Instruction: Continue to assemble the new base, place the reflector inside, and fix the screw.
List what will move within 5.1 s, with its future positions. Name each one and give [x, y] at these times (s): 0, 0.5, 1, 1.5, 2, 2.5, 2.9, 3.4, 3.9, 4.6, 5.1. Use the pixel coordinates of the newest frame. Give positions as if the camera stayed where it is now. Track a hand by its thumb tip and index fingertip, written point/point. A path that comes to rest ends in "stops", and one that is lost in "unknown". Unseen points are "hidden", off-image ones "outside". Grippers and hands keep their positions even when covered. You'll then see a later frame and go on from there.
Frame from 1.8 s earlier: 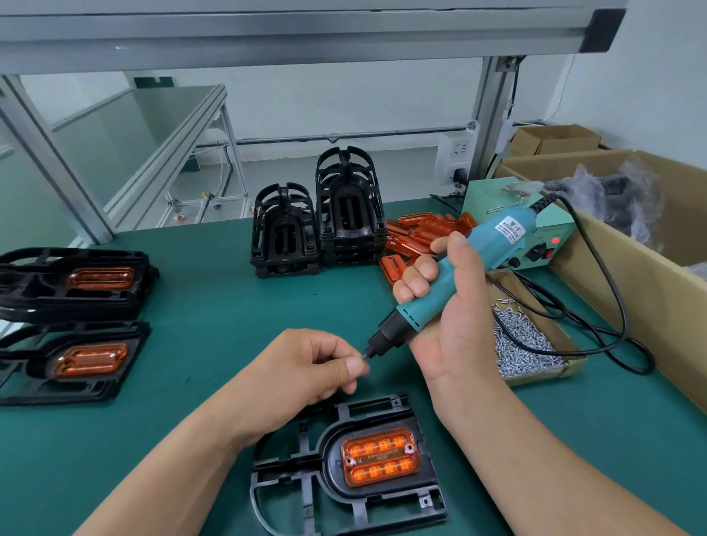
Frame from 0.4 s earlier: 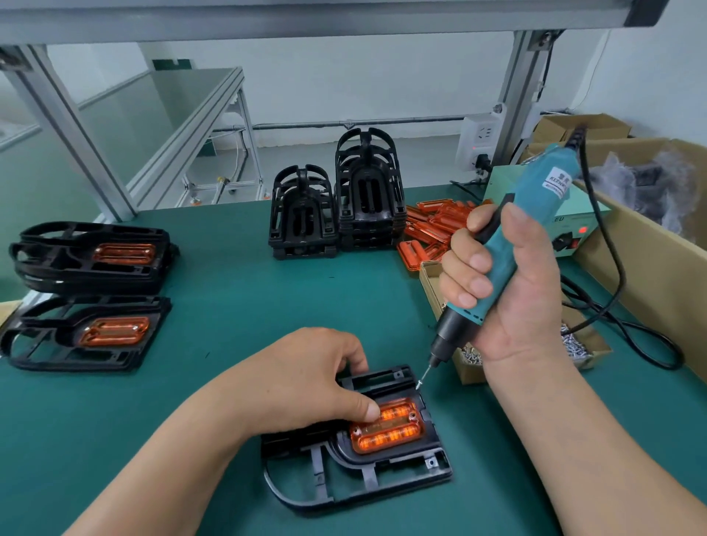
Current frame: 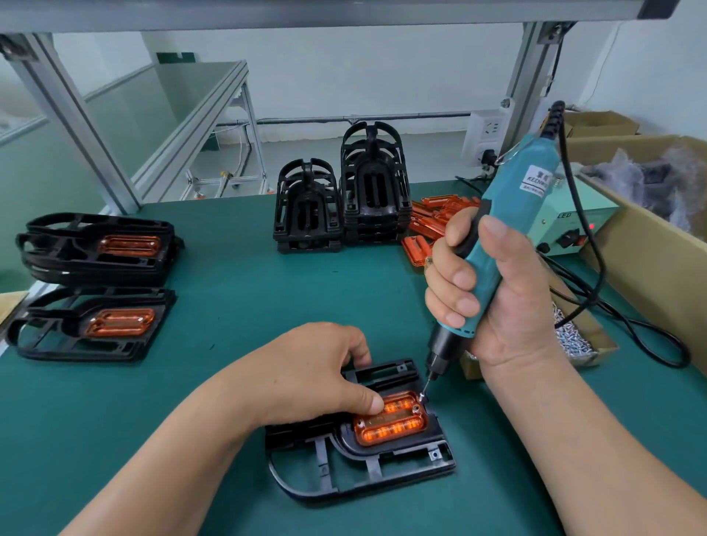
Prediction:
teal electric screwdriver: [492, 248] [479, 253] [433, 255] [440, 259] [451, 257] [465, 265] [506, 253] [513, 253] [520, 246] [515, 247] [521, 245]
small silver screw: [422, 397] [419, 405] hidden hidden hidden hidden [419, 416] stops
left hand: [383, 400]/[369, 365] [382, 401]/[369, 364] [383, 402]/[373, 368] [383, 403]/[374, 368] [382, 403]/[369, 373] [383, 403]/[363, 374] [370, 345]/[369, 354] [373, 339]/[379, 339] [385, 341]/[387, 330] [385, 340]/[383, 327] [382, 339]/[383, 325]
right hand: [473, 222]/[447, 241] [450, 242]/[427, 255] [379, 296]/[380, 315] [381, 315]/[402, 318] [403, 292]/[379, 293] [405, 298]/[382, 292] [513, 202]/[486, 219] [522, 204]/[496, 220] [536, 196]/[504, 213] [527, 197]/[497, 214] [538, 196]/[507, 213]

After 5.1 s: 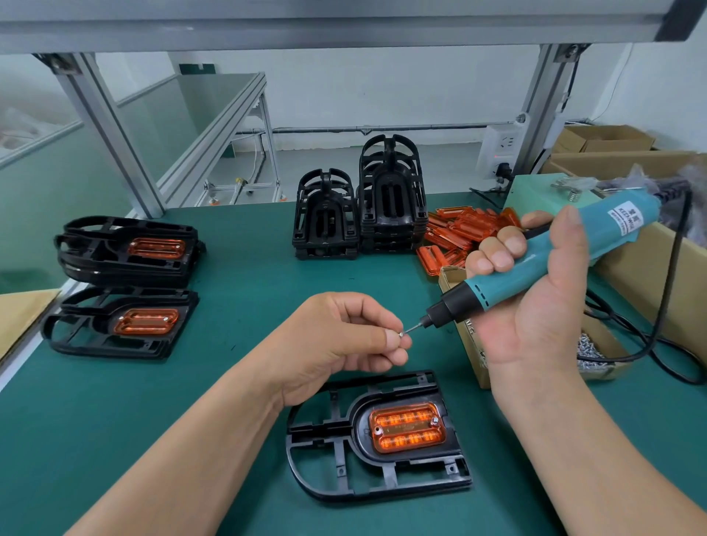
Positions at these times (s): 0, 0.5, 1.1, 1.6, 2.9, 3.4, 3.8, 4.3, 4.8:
teal electric screwdriver: [538, 257] [539, 257] [536, 256] [536, 252] [531, 258] [525, 260] [520, 265] [464, 278] [453, 277]
small silver screw: [401, 334] [403, 333] [405, 334] [403, 333] [398, 322] [403, 333] [403, 350] [384, 426] [377, 427]
left hand: [400, 345]/[401, 332] [402, 342]/[401, 329] [395, 339]/[400, 342] [392, 336]/[403, 348] [391, 331]/[395, 330] [394, 342]/[397, 347] [394, 332]/[399, 342] [368, 404]/[380, 381] [373, 402]/[379, 385]
right hand: [555, 211]/[525, 226] [555, 211]/[525, 226] [546, 211]/[521, 227] [544, 210]/[517, 224] [547, 213]/[515, 230] [538, 215]/[506, 232] [534, 216]/[504, 236] [444, 251]/[415, 267] [423, 268]/[399, 279]

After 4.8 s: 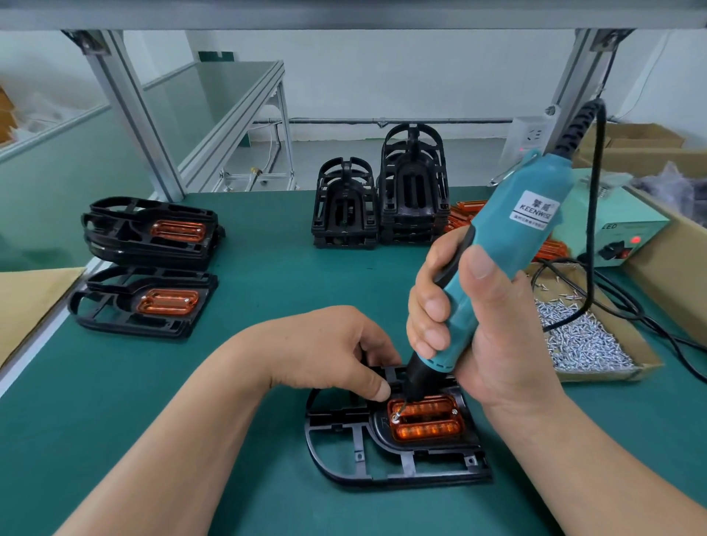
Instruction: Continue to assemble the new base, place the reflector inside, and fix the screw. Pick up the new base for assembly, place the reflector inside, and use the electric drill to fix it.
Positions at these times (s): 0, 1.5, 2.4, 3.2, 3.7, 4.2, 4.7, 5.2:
teal electric screwdriver: [489, 265] [415, 265] [511, 226] [581, 243] [569, 246] [561, 252] [569, 246] [574, 245]
black plastic base with orange reflector: [395, 427] [395, 430] [397, 428] [389, 422] [295, 342] [139, 301] [143, 303] [134, 296]
left hand: [392, 391]/[399, 375] [381, 381]/[388, 389] [392, 389]/[392, 386] [430, 471]/[424, 376] [313, 377]/[335, 282] [129, 332]/[173, 242] [125, 330]/[178, 255] [239, 309]/[253, 246]
right hand: [460, 254]/[429, 266] [347, 292]/[370, 319] [473, 239]/[415, 234] [613, 197]/[567, 214] [601, 201]/[558, 217] [577, 200]/[534, 210] [597, 199]/[559, 214] [604, 195]/[562, 212]

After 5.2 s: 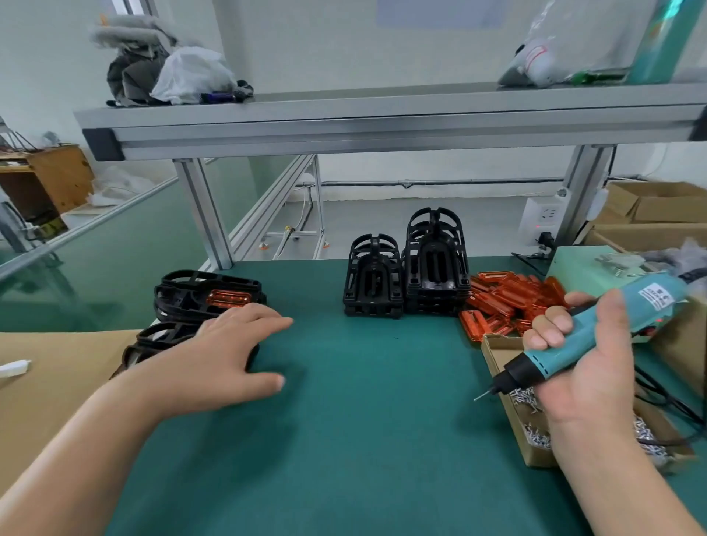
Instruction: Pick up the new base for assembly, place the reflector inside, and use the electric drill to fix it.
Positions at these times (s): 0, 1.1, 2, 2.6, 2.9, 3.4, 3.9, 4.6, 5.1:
teal electric screwdriver: [585, 332] [585, 336] [586, 335] [594, 332] [591, 333] [593, 332] [601, 332] [618, 334] [609, 335]
black plastic base: [435, 251] [435, 251] [440, 247] [433, 350] [421, 406] [411, 442] [422, 462] stops
left hand: [282, 380]/[295, 320] [392, 256]/[401, 264] [418, 256]/[411, 255] [426, 367]/[421, 371] [428, 430]/[422, 438] [412, 472]/[439, 489] [417, 516]/outside [449, 326]/[480, 304] [456, 319]/[488, 305]
right hand: [607, 289]/[571, 301] [607, 291]/[569, 300] [610, 291]/[573, 301] [608, 290]/[575, 299] [607, 291]/[577, 303] [612, 292]/[577, 302] [621, 291]/[586, 302] [641, 294]/[606, 301] [634, 295]/[599, 301]

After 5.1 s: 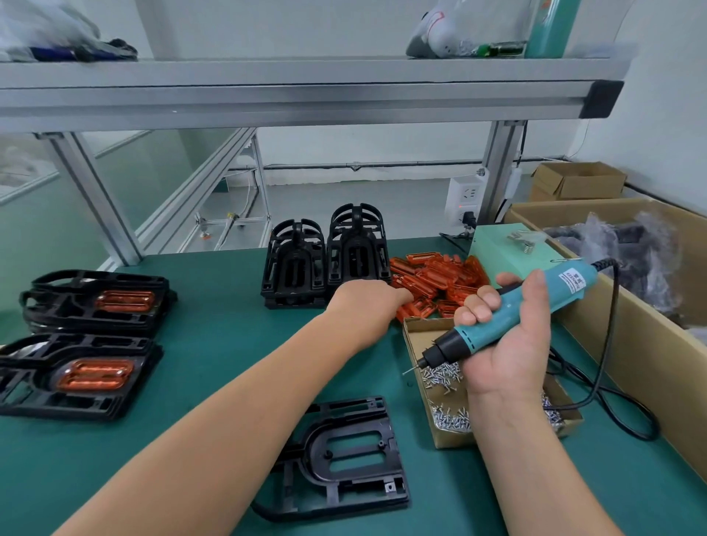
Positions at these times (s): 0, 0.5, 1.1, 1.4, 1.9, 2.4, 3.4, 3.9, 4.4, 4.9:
teal electric screwdriver: [508, 313] [509, 312] [502, 310] [494, 312] stops
black plastic base: [331, 460] [331, 460] [331, 460] [331, 460] [331, 460] [331, 460] [331, 460] [335, 462] [323, 477] [317, 479]
orange reflector: [404, 308] [412, 300] [350, 371] [347, 410] [344, 423] [349, 443] [358, 450] [360, 450] [352, 460] [347, 464]
left hand: [379, 304]/[411, 288] [401, 301]/[422, 280] [343, 371]/[336, 392] [331, 394]/[361, 387] [324, 406]/[356, 399] [341, 420]/[351, 426] [365, 422]/[357, 408] [383, 438]/[367, 382] [374, 455]/[351, 415] [375, 462]/[347, 424]
right hand: [529, 271]/[499, 279] [531, 272]/[501, 279] [520, 269]/[489, 279] [510, 269]/[481, 282] [506, 271]/[476, 283] [505, 270]/[475, 282] stops

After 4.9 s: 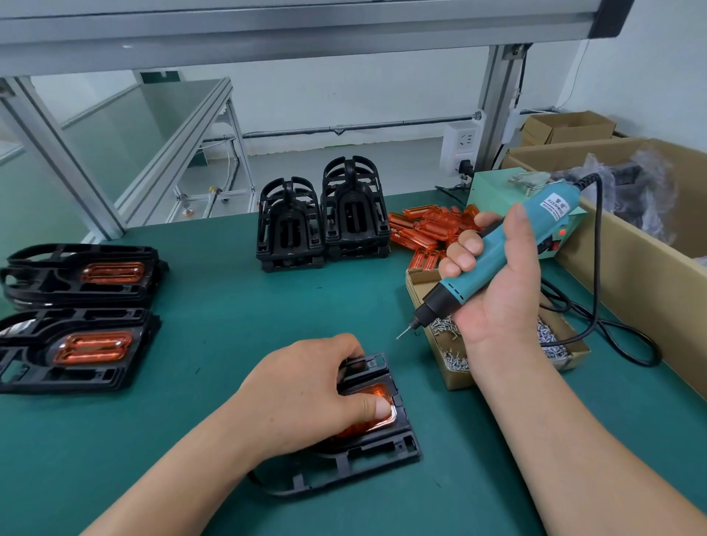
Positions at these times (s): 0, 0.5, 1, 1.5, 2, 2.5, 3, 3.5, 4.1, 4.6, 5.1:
teal electric screwdriver: [498, 252] [498, 253] [497, 252] [499, 252] [503, 252] [532, 255] [562, 250] [566, 250] [560, 249] stops
left hand: [391, 405]/[360, 373] [401, 395]/[368, 373] [362, 388]/[365, 380] [352, 414]/[369, 380] [359, 408]/[381, 366] [365, 401]/[367, 353] [468, 345]/[465, 345] [467, 353]/[460, 348] [462, 351]/[462, 354] [460, 335]/[468, 343] [463, 333]/[474, 340]
right hand: [508, 208]/[479, 223] [506, 209]/[478, 223] [506, 210]/[478, 224] [510, 208]/[482, 223] [516, 209]/[489, 223] [553, 211]/[525, 228] [586, 210]/[556, 224] [585, 212]/[556, 226] [580, 211]/[551, 224] stops

